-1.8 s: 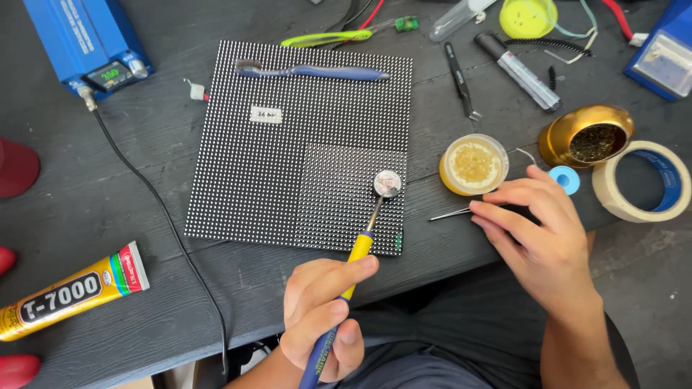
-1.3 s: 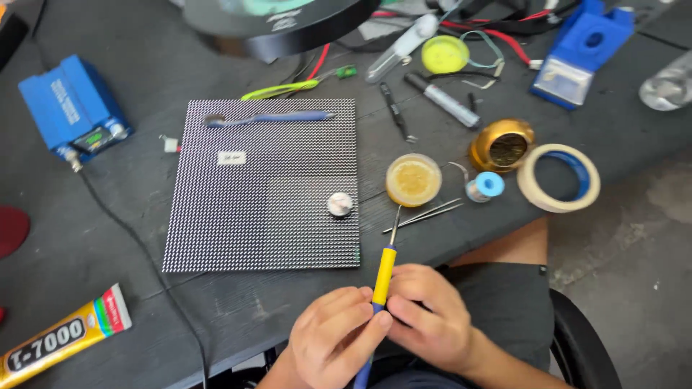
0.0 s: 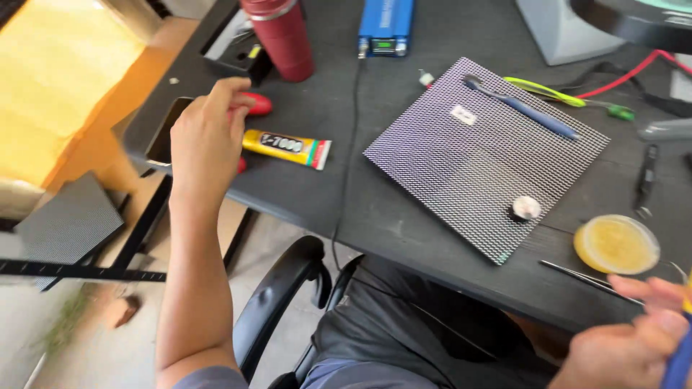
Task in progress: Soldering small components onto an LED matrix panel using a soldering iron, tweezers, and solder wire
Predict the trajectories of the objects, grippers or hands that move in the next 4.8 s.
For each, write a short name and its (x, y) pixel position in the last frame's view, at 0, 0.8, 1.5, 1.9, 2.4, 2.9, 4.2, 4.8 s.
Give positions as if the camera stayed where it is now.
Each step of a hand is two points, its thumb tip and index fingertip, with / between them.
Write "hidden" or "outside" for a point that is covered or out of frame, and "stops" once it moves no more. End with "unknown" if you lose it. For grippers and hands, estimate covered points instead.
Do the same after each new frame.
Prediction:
blue and yellow soldering iron: (687, 319) outside (645, 281) (579, 255) (553, 257) (592, 289) outside outside
small black spool with white label: (526, 209) (526, 209) (544, 235) (515, 230) (504, 237) hidden (498, 241) (498, 241)
light blue solder wire spool: outside outside outside outside outside outside outside (565, 257)
left hand: (236, 115)/(247, 90) (538, 240)/(570, 215) (556, 242)/(600, 220) (521, 222)/(543, 206) (505, 225)/(526, 210) (496, 225)/(518, 222) (674, 346)/outside outside
right hand: (681, 327)/(628, 330) outside (588, 277)/(629, 262) (522, 252)/(566, 245) (518, 247)/(538, 250) (571, 287)/(596, 289) outside outside

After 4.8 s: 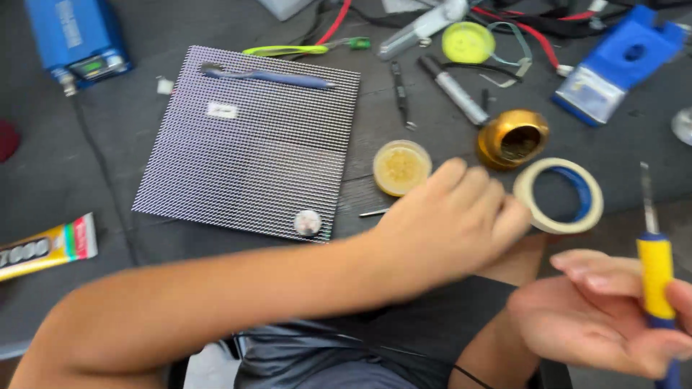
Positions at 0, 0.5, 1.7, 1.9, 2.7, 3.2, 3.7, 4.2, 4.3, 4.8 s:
blue and yellow soldering iron: (660, 316) (408, 252) (369, 271) (369, 271) (351, 260) stops
light blue solder wire spool: (352, 211) (213, 235) (257, 272) (260, 272) (261, 275) (264, 275) stops
left hand: (503, 208)/(498, 213) (179, 233)/(205, 205) (259, 233)/(256, 230) stops
right hand: (678, 361)/(679, 279) (414, 257)/(388, 249) (368, 286)/(352, 273) (371, 283)/(355, 274) (357, 268)/(343, 270) (360, 265)/(343, 267) stops

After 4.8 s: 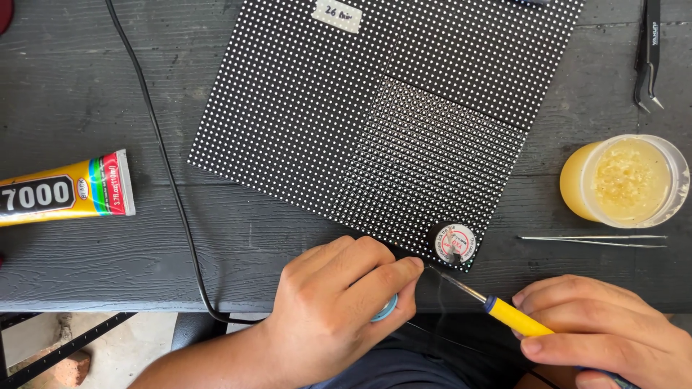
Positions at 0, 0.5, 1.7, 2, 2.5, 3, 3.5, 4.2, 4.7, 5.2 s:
blue and yellow soldering iron: (558, 345) (559, 345) outside outside (616, 381) (574, 349) (561, 341) stops
straight silver tweezers: (594, 239) (594, 239) (594, 239) (594, 239) (339, 238) (361, 241) (350, 249) stops
light blue solder wire spool: (375, 299) (373, 299) (331, 150) stops
left hand: (413, 267)/(415, 269) (412, 267)/(414, 269) (578, 247)/(564, 257) (590, 257)/(578, 262) (293, 216)/(288, 234) (360, 258)/(359, 246) (369, 253)/(346, 246) (377, 252)/(355, 247) stops
right hand: (592, 382)/(528, 346) (593, 385)/(530, 350) outside outside outside/(555, 363) (602, 370)/(529, 344) (590, 373)/(522, 339) (590, 372)/(524, 340) (591, 373)/(523, 340) (595, 375)/(525, 341)

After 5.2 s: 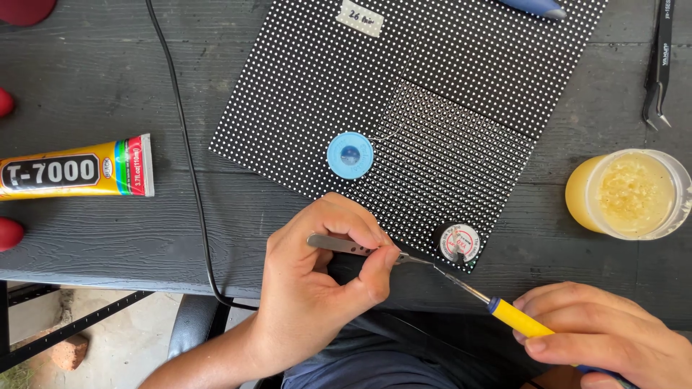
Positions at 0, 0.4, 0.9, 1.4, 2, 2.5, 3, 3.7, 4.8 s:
blue and yellow soldering iron: (563, 347) (563, 348) (564, 347) (564, 348) (583, 360) outside outside outside (691, 385)
straight silver tweezers: (368, 251) (368, 252) (367, 251) (367, 251) (369, 254) (394, 286) outside outside (507, 207)
small black spool with white label: (458, 242) (458, 242) (458, 242) (458, 242) (458, 242) (458, 242) (458, 242) hidden (488, 236)
left hand: (392, 251)/(373, 244) (394, 251)/(373, 245) (394, 251)/(372, 245) (394, 251)/(371, 245) (395, 253)/(372, 250) (424, 296)/(406, 285) outside unknown
right hand: (598, 384)/(529, 349) (597, 385)/(531, 349) (596, 384)/(532, 348) (598, 383)/(531, 350) outside/(556, 363) outside unknown

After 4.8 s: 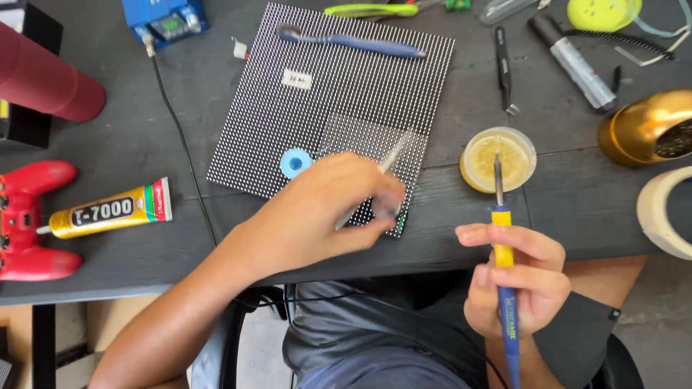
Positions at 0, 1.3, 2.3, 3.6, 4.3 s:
blue and yellow soldering iron: (505, 272) (509, 277) (494, 272) (486, 262) (485, 269)
straight silver tweezers: (375, 179) (361, 226) (367, 226) (368, 222) (381, 211)
small black spool with white label: (386, 207) (396, 193) stops
left hand: (392, 221)/(397, 206) (371, 219)/(369, 213) (381, 213)/(369, 218) (385, 211)/(372, 217) (384, 212)/(384, 207)
right hand: (488, 270)/(504, 274) (512, 288)/(498, 264) (506, 286)/(486, 263) (491, 275)/(479, 253) (467, 279)/(474, 254)

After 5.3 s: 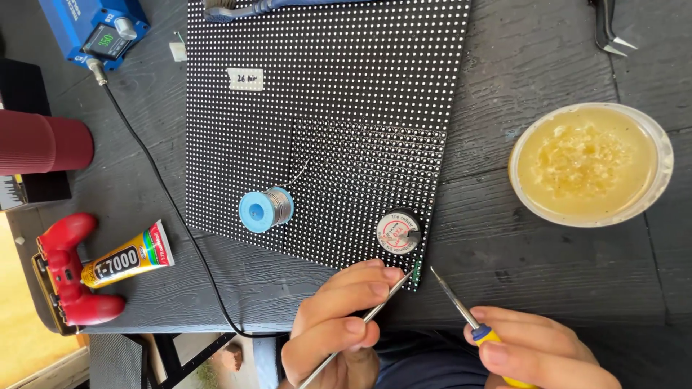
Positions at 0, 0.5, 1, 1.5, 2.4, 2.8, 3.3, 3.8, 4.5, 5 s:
blue and yellow soldering iron: (508, 370) (493, 353) (483, 341) (483, 342) (480, 346) stops
straight silver tweezers: (357, 327) (383, 322) (391, 317) (394, 316) (408, 320) (413, 320) stops
left hand: (358, 339)/(355, 330) (377, 346)/(375, 335) (386, 337)/(381, 330) (386, 340)/(383, 330) (405, 349)/(401, 337) (413, 346)/(406, 333) (413, 346)/(409, 333) (414, 346)/(410, 334) (414, 340)/(411, 333) (416, 339)/(412, 333)
right hand: (491, 383)/(489, 351) (484, 381)/(490, 348) outside/(486, 353) (486, 380)/(481, 352) (484, 373)/(476, 353) stops

